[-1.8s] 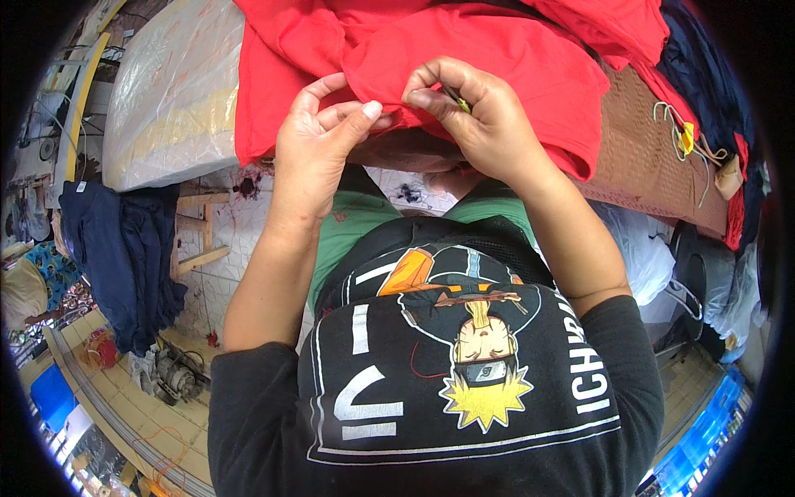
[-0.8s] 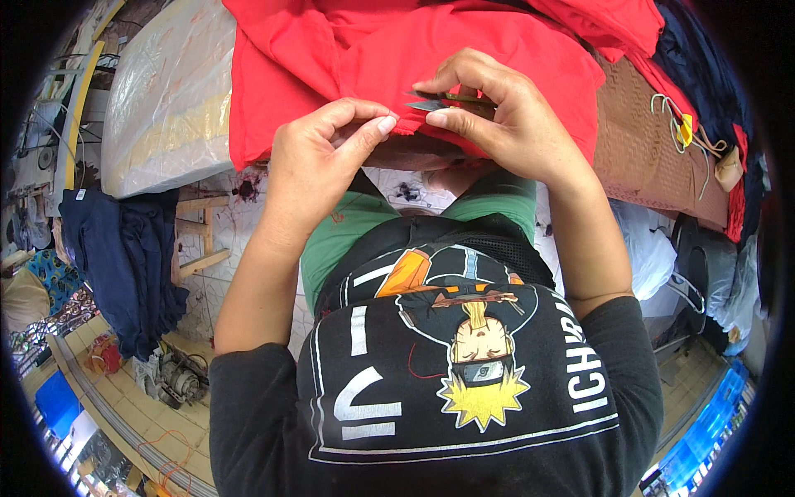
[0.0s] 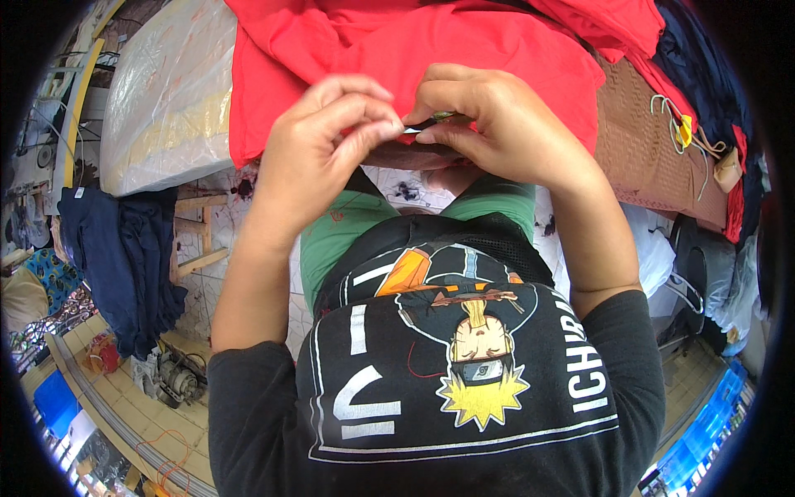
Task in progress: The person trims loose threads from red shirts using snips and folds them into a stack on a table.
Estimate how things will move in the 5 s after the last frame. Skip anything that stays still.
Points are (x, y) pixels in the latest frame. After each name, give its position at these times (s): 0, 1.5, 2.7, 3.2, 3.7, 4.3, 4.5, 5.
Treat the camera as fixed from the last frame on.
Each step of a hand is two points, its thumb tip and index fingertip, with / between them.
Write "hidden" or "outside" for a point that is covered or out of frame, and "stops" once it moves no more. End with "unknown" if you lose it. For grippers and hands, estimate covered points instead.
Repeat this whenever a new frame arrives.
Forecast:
red T-shirt: (397, 60) (412, 49) (412, 53) (411, 51) (403, 51) (407, 48) stops
yellow-green thread snips: (435, 121) (471, 92) (460, 97) (466, 96) (464, 106) (460, 102) (466, 89) (456, 88)
left hand: (390, 132)/(383, 132) (396, 89)/(392, 82) (415, 87)/(410, 82) (409, 78)/(404, 78) (379, 105)/(393, 82) (395, 88)/(394, 80) (397, 99)/(408, 75) (400, 90)/(397, 81)
right hand: (434, 130)/(418, 111) (428, 93)/(416, 106) (455, 109)/(459, 93) (437, 115)/(440, 90) (431, 116)/(425, 101) (427, 114)/(419, 102) (434, 105)/(429, 101) (429, 103)/(426, 108)

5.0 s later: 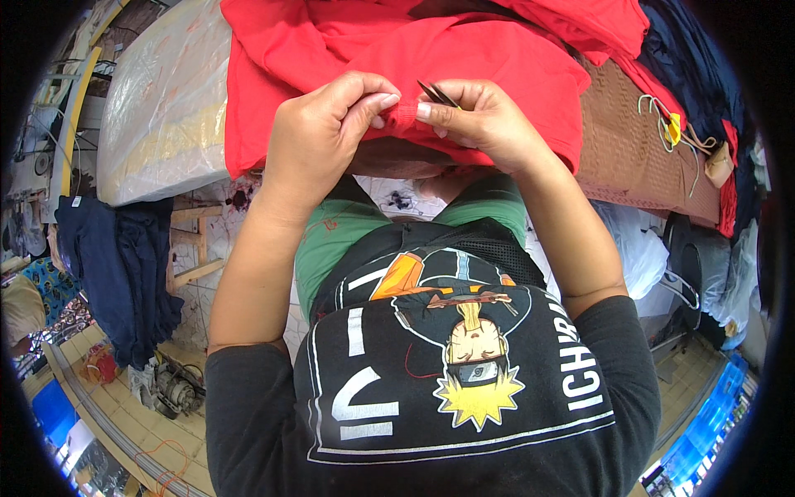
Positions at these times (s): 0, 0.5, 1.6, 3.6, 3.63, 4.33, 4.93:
red T-shirt: (397, 60) (398, 59) (393, 59) (390, 56) (390, 56) (393, 55) (403, 82)
yellow-green thread snips: (442, 97) (435, 102) (444, 114) (443, 95) (443, 96) (444, 91) (621, 46)
left hand: (389, 101)/(386, 92) (383, 89)/(382, 84) (375, 111)/(370, 85) (365, 72)/(371, 75) (365, 71)/(372, 75) (386, 64)/(386, 87) outside
right hand: (417, 113)/(414, 117) (432, 119)/(434, 97) (428, 115)/(425, 91) (425, 113)/(425, 90) (425, 114)/(424, 92) (439, 106)/(445, 85) (595, 33)/(596, 25)

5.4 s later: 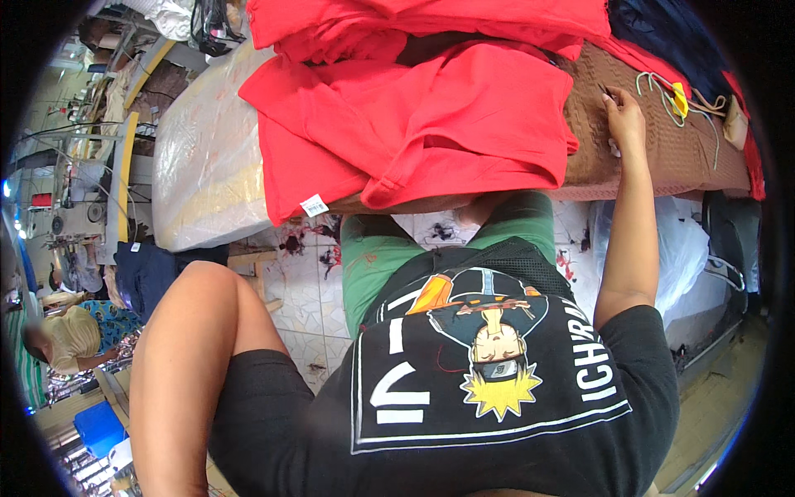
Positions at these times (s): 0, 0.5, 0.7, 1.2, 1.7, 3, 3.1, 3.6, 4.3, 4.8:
red T-shirt: (404, 124) (404, 124) (404, 124) (446, 110) (365, 36) (121, 229) (99, 268) (142, 235) (199, 121) (174, 145)
left hand: outside (644, 486)/(653, 471) outside (202, 114)/(206, 90) (216, 73)/(241, 64) (39, 313)/(42, 290) (70, 340)/(70, 319) (85, 283)/(85, 280) (220, 136)/(196, 146) (221, 165)/(199, 188)
right hand: (603, 93)/(608, 87) (599, 85)/(598, 72) (577, 107)/(588, 109) unknown

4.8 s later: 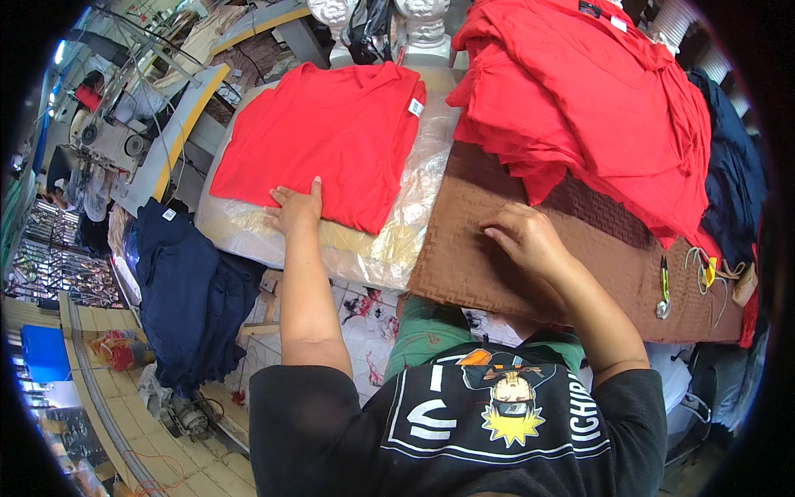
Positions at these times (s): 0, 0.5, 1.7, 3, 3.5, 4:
yellow-green thread snips: (665, 281) (665, 281) (688, 277) hidden hidden hidden
red T-shirt: (590, 97) (590, 97) (606, 102) hidden (690, 282) (729, 299)
left hand: (315, 179)/(275, 188) (329, 164)/(293, 160) (465, 13)/(421, 8) unknown
right hand: (491, 234)/(492, 226) (507, 234)/(509, 228) (697, 265)/(691, 254) unknown

